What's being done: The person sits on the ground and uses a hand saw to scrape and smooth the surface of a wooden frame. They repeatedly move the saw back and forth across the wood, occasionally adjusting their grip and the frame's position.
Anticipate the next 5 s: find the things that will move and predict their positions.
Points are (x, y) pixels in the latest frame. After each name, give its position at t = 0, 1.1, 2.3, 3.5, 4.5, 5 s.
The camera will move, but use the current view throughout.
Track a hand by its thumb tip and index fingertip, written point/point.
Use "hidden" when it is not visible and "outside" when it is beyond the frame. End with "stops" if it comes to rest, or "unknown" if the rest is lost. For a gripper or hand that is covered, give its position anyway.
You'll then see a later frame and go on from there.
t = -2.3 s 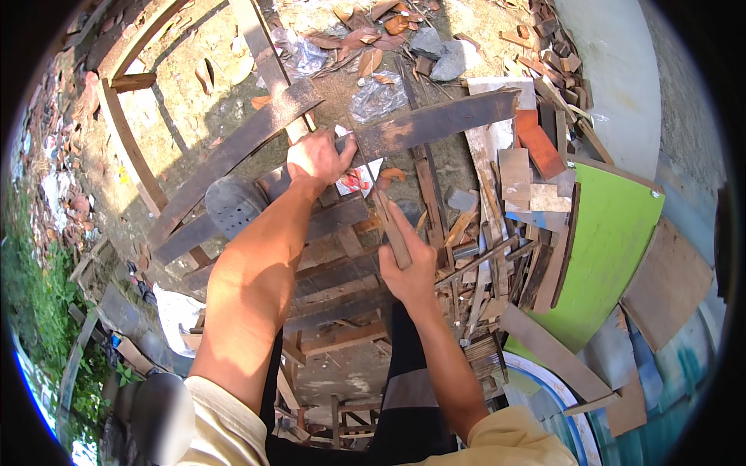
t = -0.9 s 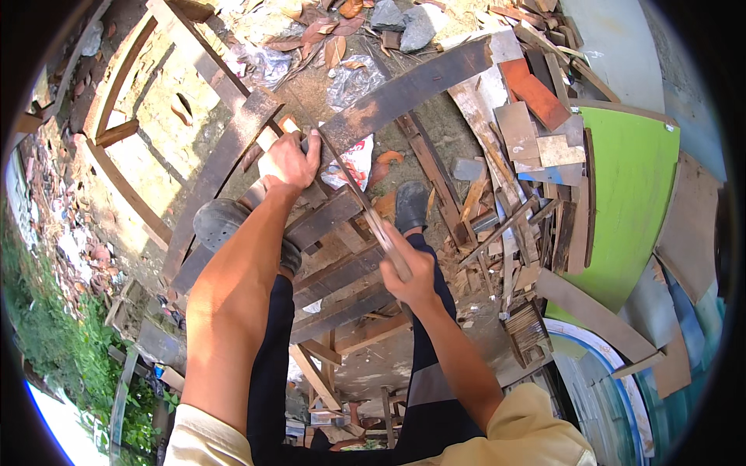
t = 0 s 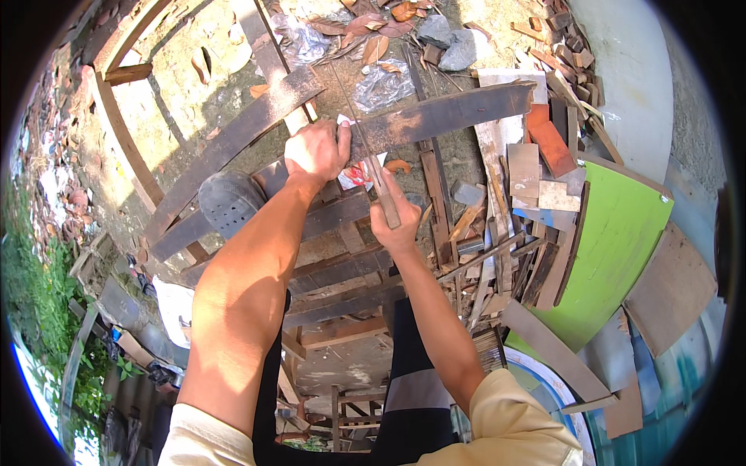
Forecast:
hand saw with wooden handle: (368, 151) (363, 148) (494, 229) (411, 282) (393, 247) (386, 238)
left hand: (344, 127)/(330, 141) (341, 125)/(328, 138) (415, 208)/(412, 168) (336, 168)/(282, 135) (332, 172)/(281, 140) (330, 171)/(279, 139)
right hand: (384, 212)/(389, 177) (377, 205)/(383, 164) (495, 309)/(514, 274) (418, 347)/(433, 306) (412, 312)/(411, 252) (400, 299)/(405, 241)

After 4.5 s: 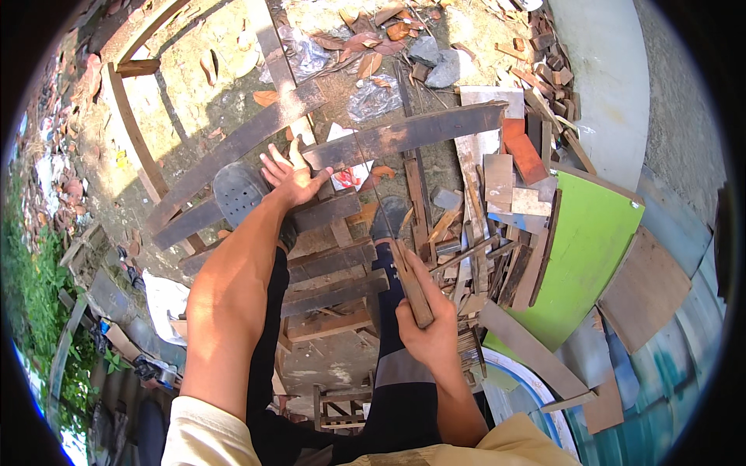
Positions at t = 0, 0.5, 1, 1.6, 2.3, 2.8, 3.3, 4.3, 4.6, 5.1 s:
hand saw with wooden handle: (392, 235) (386, 229) (378, 198) (387, 229) (400, 240) (397, 258) (393, 255) (381, 209) (377, 173) (389, 244)
right hand: (403, 290)/(406, 240) (393, 281)/(401, 232) (379, 248)/(392, 202) (397, 279)/(403, 235) (411, 301)/(417, 258) (408, 313)/(416, 274) (399, 305)/(409, 263) (386, 268)/(395, 225) (381, 239)/(392, 198) (396, 289)/(404, 252)

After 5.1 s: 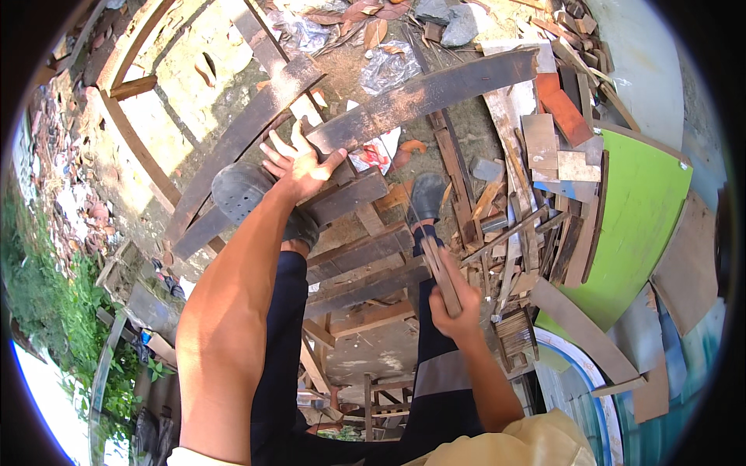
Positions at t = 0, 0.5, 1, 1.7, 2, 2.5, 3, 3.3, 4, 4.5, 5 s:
hand saw with wooden handle: (422, 231) (430, 242) (436, 266) (408, 179) (419, 205) (392, 147) (375, 93) (422, 210) (383, 114) (405, 174) (433, 253)
right hand: (434, 283)/(440, 238) (436, 291)/(443, 249) (443, 311)/(450, 274) (426, 240)/(432, 195) (429, 259)/(433, 213) (412, 213)/(419, 163) (391, 162)/(400, 114) (434, 276)/(442, 214) (406, 185)/(411, 139) (416, 238)/(425, 180) (440, 322)/(453, 267)

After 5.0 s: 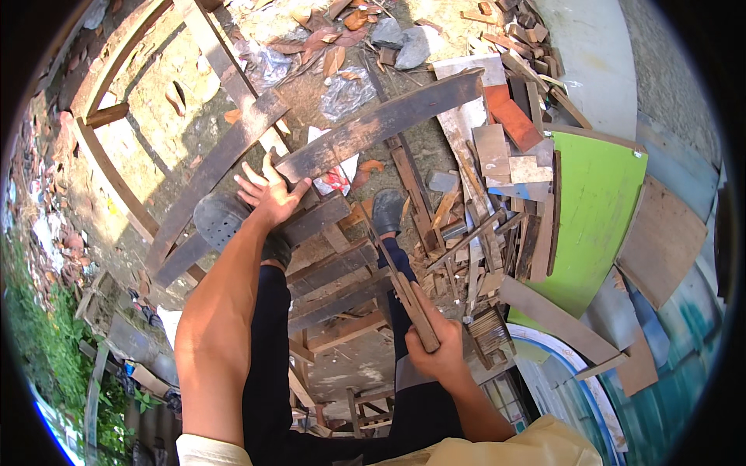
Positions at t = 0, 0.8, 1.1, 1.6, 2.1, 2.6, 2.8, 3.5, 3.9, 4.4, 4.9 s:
hand saw with wooden handle: (390, 262) (342, 163) (383, 253) (373, 227) (356, 185) (348, 155) (393, 258) (370, 208) (389, 246) (367, 207) (341, 142)
left hand: (315, 181)/(266, 152) (314, 186)/(265, 155) (304, 180)/(252, 152) (311, 170)/(251, 153) (314, 174)/(257, 155) (320, 165)/(259, 147) (316, 172)/(256, 152) stops
right hand: (405, 320)/(409, 271) (358, 214)/(361, 177) (408, 311)/(411, 278) (394, 277)/(395, 246) (377, 235)/(378, 201) (367, 208)/(368, 172) (413, 306)/(414, 279) (390, 256)/(389, 225) (407, 289)/(407, 260) (390, 263)/(389, 223) (354, 189)/(359, 150)

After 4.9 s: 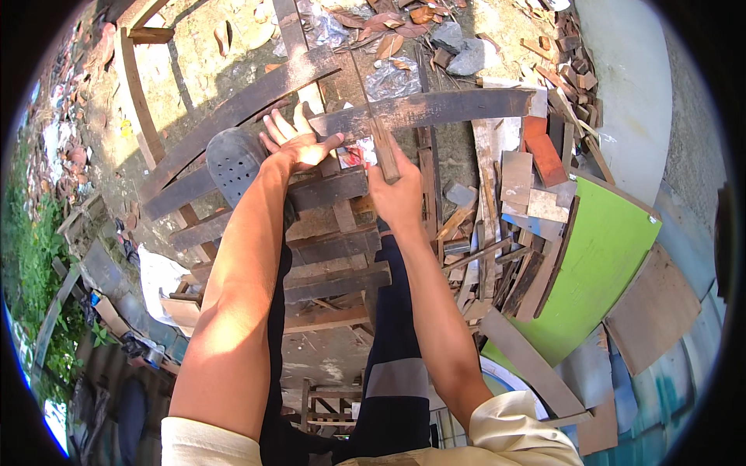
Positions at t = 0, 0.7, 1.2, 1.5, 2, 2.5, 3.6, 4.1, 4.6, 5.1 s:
hand saw with wooden handle: (373, 116) (390, 223) (368, 144) (385, 177) (399, 230) (404, 256) (369, 126) (363, 112) (392, 227) (382, 185)
left hand: (347, 143)/(292, 109) (331, 144)/(281, 113) (331, 145)/(278, 113) (339, 140)/(287, 107) (336, 146)/(288, 112) stops
right hand: (374, 167)/(389, 130) (398, 298)/(410, 247) (370, 201)/(383, 161) (393, 242)/(406, 196) (405, 290)/(418, 241) (410, 328)/(422, 279) (398, 143)/(410, 125) (344, 145)/(353, 154) (385, 292)/(392, 284) (381, 246)/(388, 254)

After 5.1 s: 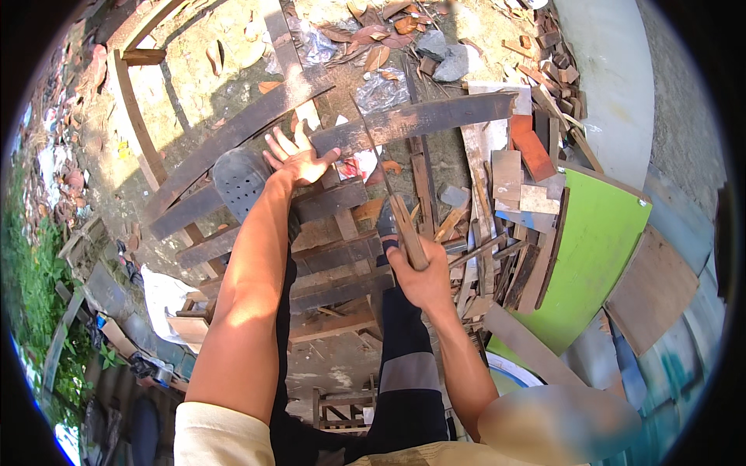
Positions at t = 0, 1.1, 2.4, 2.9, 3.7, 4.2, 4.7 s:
hand saw with wooden handle: (390, 192) (390, 182) (408, 259) (398, 231) (396, 228) (404, 262) (391, 208)
right hand: (392, 249)/(398, 256) (383, 243)/(393, 241) (412, 321)/(421, 340) (395, 275)/(403, 291) (397, 278)/(398, 282) (401, 308)/(403, 313) (388, 258)/(397, 274)

